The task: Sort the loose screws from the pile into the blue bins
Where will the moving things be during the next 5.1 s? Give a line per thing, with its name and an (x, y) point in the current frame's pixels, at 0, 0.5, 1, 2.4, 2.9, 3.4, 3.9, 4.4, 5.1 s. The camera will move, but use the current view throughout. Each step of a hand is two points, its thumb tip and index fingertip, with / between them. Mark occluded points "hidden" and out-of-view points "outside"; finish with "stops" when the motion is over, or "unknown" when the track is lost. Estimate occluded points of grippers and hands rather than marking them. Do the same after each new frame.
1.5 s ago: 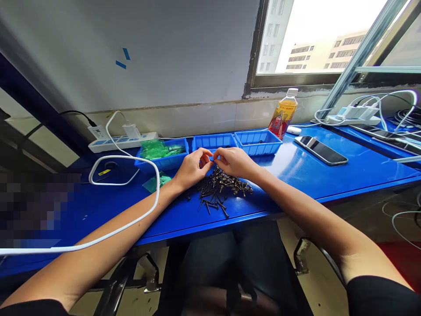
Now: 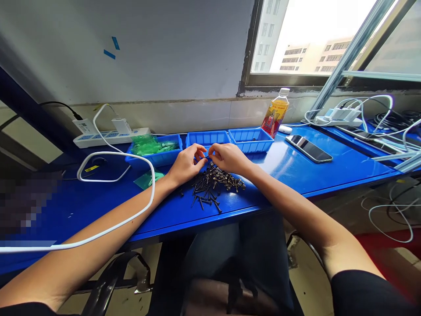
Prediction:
left hand: (206, 160)/(207, 153) (208, 160)/(207, 154) (209, 158)/(206, 159) (210, 160)/(208, 160) stops

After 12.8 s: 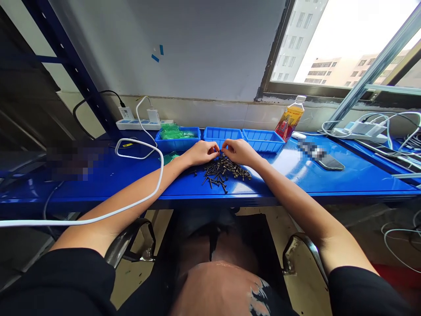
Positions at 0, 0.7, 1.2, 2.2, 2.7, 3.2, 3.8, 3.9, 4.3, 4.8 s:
left hand: (218, 155)/(218, 155) (218, 154)/(217, 154) (218, 154)/(218, 154) (216, 151)/(217, 153) (212, 146)/(212, 151) (205, 139)/(206, 144) stops

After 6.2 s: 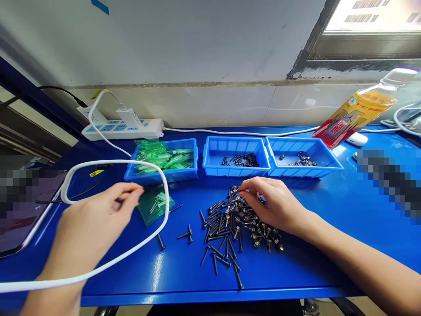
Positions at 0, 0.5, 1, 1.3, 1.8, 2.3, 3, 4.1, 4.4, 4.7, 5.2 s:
small dark metal screw: (237, 191) (235, 196) (233, 199) (235, 200) (232, 197) (233, 201) hidden hidden hidden hidden hidden
right hand: (243, 192)/(241, 194) (242, 195)/(239, 197) (239, 199)/(238, 202) (241, 200)/(239, 203) (236, 198)/(234, 196) (236, 203)/(235, 203) (272, 181)/(270, 194) (232, 200)/(229, 188) (230, 195)/(231, 194) (227, 192)/(226, 194) (232, 190)/(228, 193)

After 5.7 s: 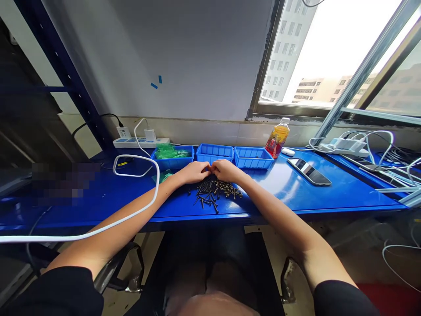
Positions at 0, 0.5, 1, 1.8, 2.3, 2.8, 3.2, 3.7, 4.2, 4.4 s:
left hand: (209, 173)/(209, 175) (207, 172)/(208, 172) (206, 168)/(208, 169) stops
right hand: (213, 171)/(212, 174) (214, 170)/(210, 172) (214, 170)/(209, 171) (212, 166)/(209, 166) stops

